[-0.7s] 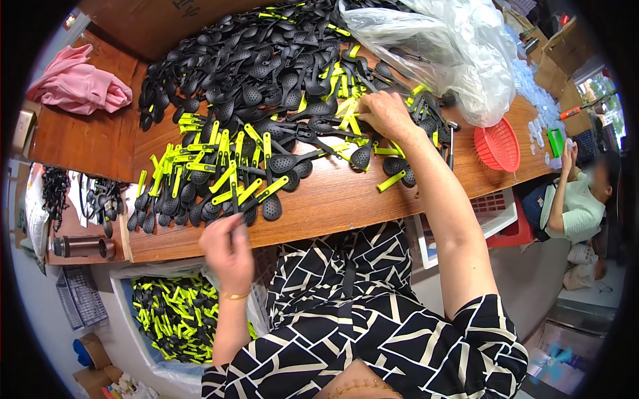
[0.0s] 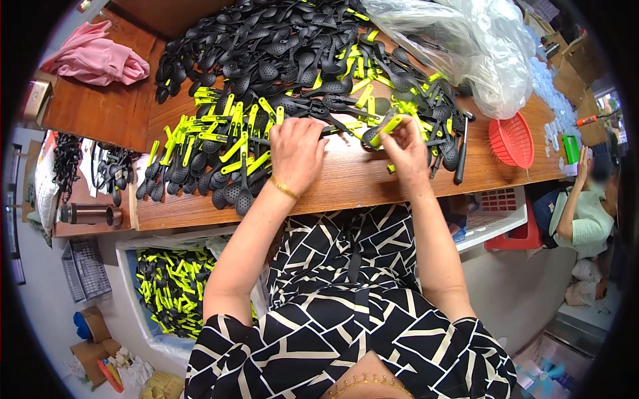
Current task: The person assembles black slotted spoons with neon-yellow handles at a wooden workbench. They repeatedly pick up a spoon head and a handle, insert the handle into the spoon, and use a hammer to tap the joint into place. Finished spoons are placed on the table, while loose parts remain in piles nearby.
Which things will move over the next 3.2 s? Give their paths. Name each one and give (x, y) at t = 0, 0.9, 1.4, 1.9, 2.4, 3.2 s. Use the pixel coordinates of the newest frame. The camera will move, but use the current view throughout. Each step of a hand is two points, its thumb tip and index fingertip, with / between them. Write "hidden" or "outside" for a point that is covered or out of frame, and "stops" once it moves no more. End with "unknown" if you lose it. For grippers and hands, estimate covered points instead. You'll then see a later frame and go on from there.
black slotted spoon head: (312, 134) (331, 200) (332, 209) (327, 197) (324, 209) (311, 242)
neon-yellow plastic handle: (387, 130) (357, 147) (353, 151) (339, 163) (352, 171) (312, 207)
left hand: (324, 142)/(322, 129) (349, 170)/(352, 162) (348, 175)/(351, 167) (337, 187)/(336, 179) (343, 201)/(341, 184) (313, 223)/(317, 220)
right hand: (381, 134)/(390, 118) (357, 151)/(362, 122) (353, 158)/(352, 127) (343, 174)/(344, 146) (355, 179)/(359, 146) (314, 209)/(312, 189)

